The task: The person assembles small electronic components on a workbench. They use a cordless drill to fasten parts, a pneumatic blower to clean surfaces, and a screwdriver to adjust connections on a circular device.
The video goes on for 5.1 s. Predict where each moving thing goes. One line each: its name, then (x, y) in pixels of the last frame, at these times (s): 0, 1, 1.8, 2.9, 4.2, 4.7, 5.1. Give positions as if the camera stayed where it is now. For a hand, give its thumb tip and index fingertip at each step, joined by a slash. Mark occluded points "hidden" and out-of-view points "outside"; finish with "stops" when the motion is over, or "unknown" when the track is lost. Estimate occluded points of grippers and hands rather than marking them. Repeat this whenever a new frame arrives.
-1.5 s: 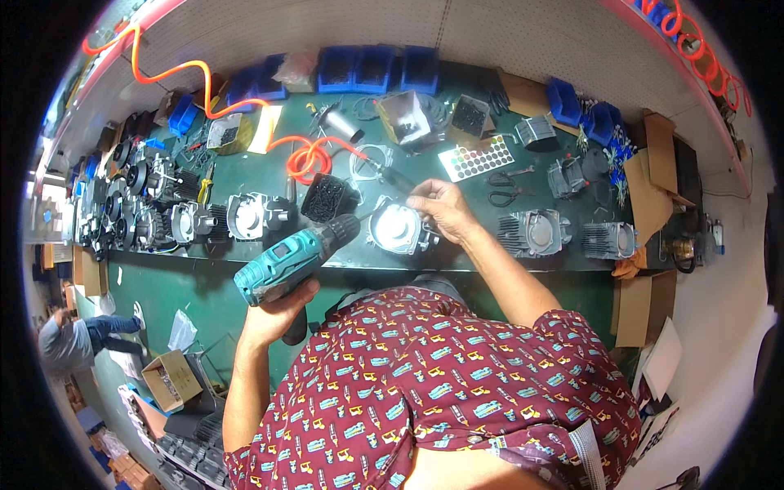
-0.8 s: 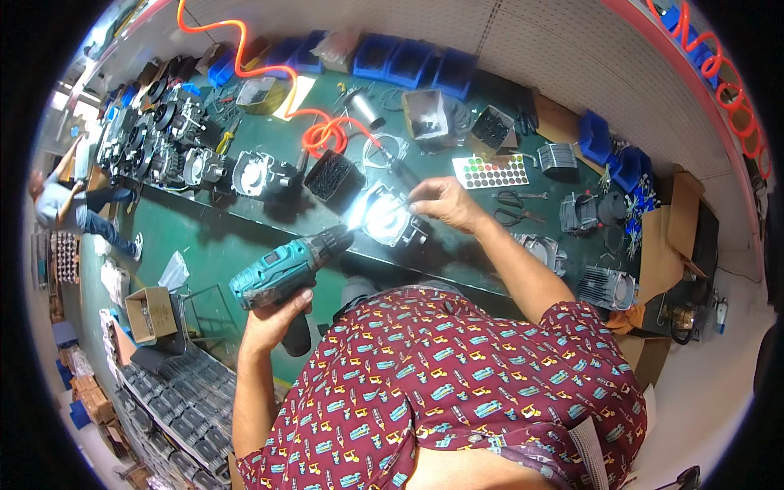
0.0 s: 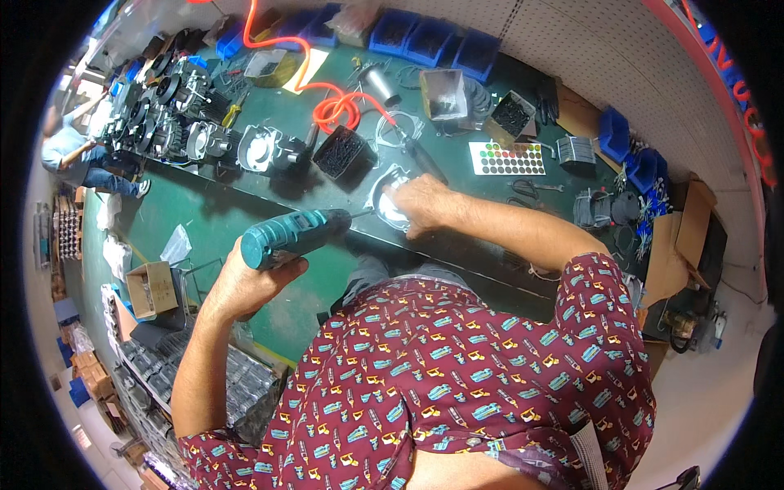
teal cordless drill: (292, 236) (324, 222) (291, 237) (291, 236) (337, 161) (316, 172) (319, 210)
left hand: (305, 265)/(308, 232) (323, 250)/(319, 230) (314, 266)/(304, 237) (315, 264)/(310, 250) (326, 195)/(329, 168) (327, 209)/(331, 174) (338, 242)/(338, 219)
right hand: (416, 231)/(402, 198) (412, 230)/(395, 196) (431, 173)/(420, 163) (415, 162)/(406, 166) (407, 185)/(408, 170) (444, 173)/(437, 163) (463, 174)/(454, 169)

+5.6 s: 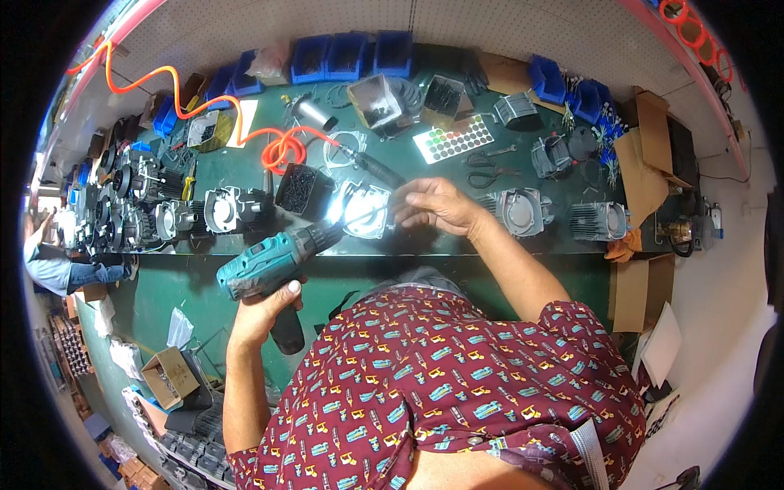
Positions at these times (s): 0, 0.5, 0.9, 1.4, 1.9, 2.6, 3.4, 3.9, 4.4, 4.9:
teal cordless drill: (277, 261) (291, 274) (342, 235) (347, 237) (339, 247) (449, 231) (435, 228) (464, 213) (519, 176) (527, 216)
left hand: (299, 285)/(295, 272) (309, 299)/(304, 274) (328, 258)/(315, 245) (333, 260)/(319, 244) (358, 281)/(351, 251) (464, 262)/(454, 246) (447, 258)/(440, 236) (473, 241)/(470, 217) (516, 196)/(510, 179) (512, 219)/(511, 201)
right hand: (410, 195)/(396, 194) (383, 206)/(388, 188) (378, 200)/(385, 189) (370, 201)/(377, 192) (452, 217)/(445, 210) (537, 196)/(527, 202) (510, 214)/(518, 189) (505, 220)/(506, 196) (501, 221)/(502, 200) (498, 219)/(499, 203)

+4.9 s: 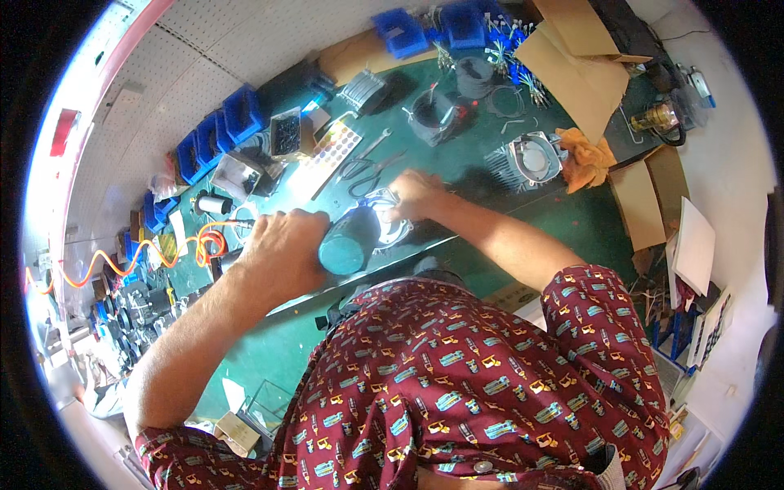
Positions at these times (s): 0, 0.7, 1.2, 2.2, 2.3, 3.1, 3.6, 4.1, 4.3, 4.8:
teal cordless drill: (349, 244) (323, 221) (323, 200) (302, 201) (321, 190) (296, 213) (271, 262) (287, 282) (291, 279) (303, 240)
left hand: (323, 262)/(318, 241) (318, 243)/(306, 221) (316, 233)/(312, 208) (307, 237)/(308, 208) (310, 225)/(311, 198) (304, 247)/(305, 209) (284, 290)/(284, 261) (296, 310)/(290, 288) (297, 306)/(292, 285) (297, 268)/(295, 245)
right hand: (390, 223)/(393, 200) (388, 206)/(393, 192) stops

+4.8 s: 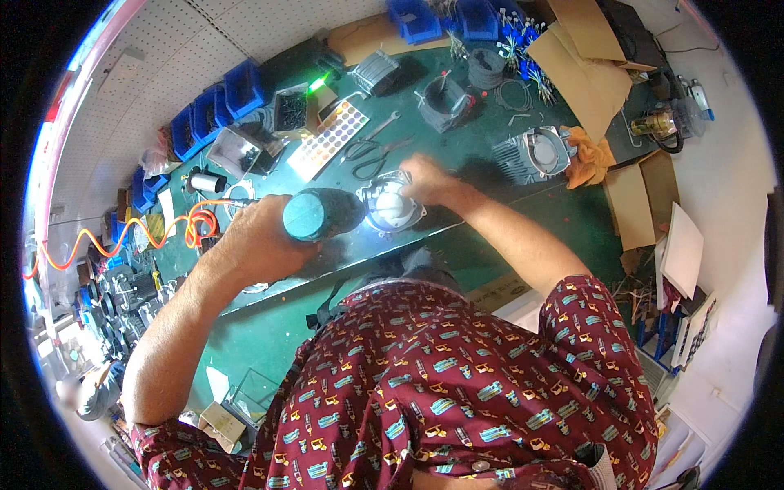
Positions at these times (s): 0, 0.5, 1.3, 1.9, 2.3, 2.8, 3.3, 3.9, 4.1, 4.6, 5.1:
teal cordless drill: (320, 214) (322, 256) (283, 303) (285, 317) (283, 328) (290, 324) (293, 303) (303, 234) (302, 233) (284, 267) (293, 348)
left hand: (312, 245)/(311, 220) (310, 280)/(308, 259) (311, 324)/(300, 304) (315, 338)/(304, 318) (317, 346)/(306, 329) (319, 337)/(307, 323) (316, 313)/(307, 299) (300, 266)/(290, 247) (305, 265)/(295, 246) (310, 294)/(300, 261) (323, 362)/(308, 345)
right hand: (404, 190)/(406, 181) (399, 195)/(403, 184) (415, 174)/(410, 171) (388, 193)/(384, 201) (384, 193)/(382, 207) (372, 185)/(372, 163) (374, 204)/(369, 193) (368, 206)/(359, 193) (368, 208)/(360, 193) (410, 159)/(408, 151) (431, 155)/(428, 153)

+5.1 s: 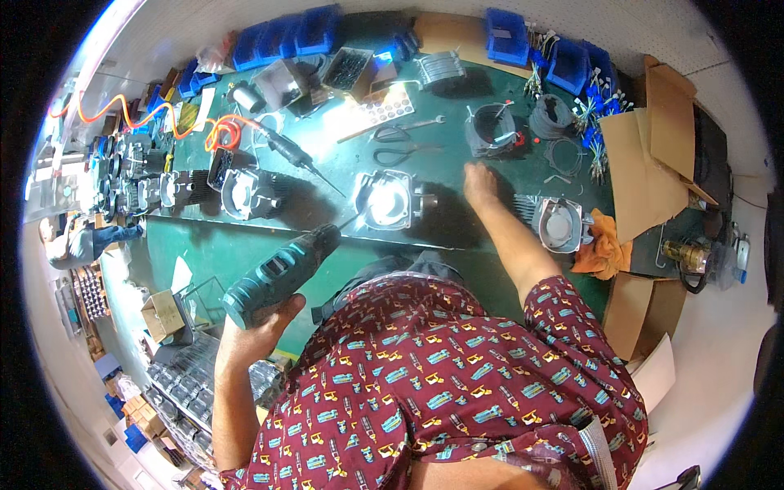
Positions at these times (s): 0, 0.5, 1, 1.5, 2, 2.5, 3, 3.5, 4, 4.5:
teal cordless drill: (279, 276) (277, 267) (277, 260) (282, 262) (307, 271) (336, 276) (380, 233) (306, 258) (283, 276) (282, 283)
left hand: (300, 301)/(293, 280) (298, 295)/(295, 274) (296, 288)/(294, 265) (299, 285)/(296, 272) (322, 292)/(320, 279) (336, 294)/(331, 277) (360, 255)/(349, 242) (331, 286)/(325, 259) (308, 301)/(303, 281) (308, 306)/(302, 288)
right hand: (471, 174)/(469, 171) (462, 186)/(462, 184) (432, 196)/(430, 188) (440, 191)/(436, 184) (435, 158)/(432, 151) (399, 172)/(405, 173) (394, 169)/(400, 171) (431, 156)/(425, 152) (416, 178)/(412, 180) (408, 191)/(399, 187)

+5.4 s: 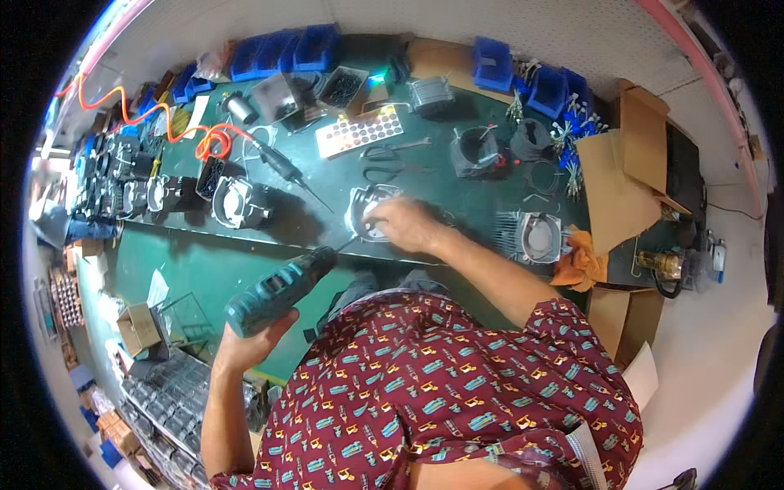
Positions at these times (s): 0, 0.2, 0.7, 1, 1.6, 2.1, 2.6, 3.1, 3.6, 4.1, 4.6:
teal cordless drill: (277, 294) (285, 286) (320, 275) (343, 273) (281, 278) (209, 286) (196, 271) (216, 251) (320, 240) (339, 218) (349, 211)
left hand: (293, 315)/(286, 300) (297, 310)/(295, 289) (319, 295)/(310, 280) (326, 293)/(320, 282) (302, 307)/(293, 292) (227, 293)/(220, 284) (209, 275)/(204, 274) (236, 263)/(234, 259) (336, 264)/(335, 244) (347, 248)/(349, 228) (363, 239)/(359, 229)
right hand: (378, 224)/(366, 220) (381, 231)/(362, 226) (385, 199)/(378, 181) (383, 201)/(373, 188) (374, 189)/(372, 170) (285, 120)/(287, 121) (290, 115)/(290, 116) (333, 103)/(320, 100) (468, 178)/(462, 174) (474, 217)/(472, 210) (480, 210)/(475, 205)

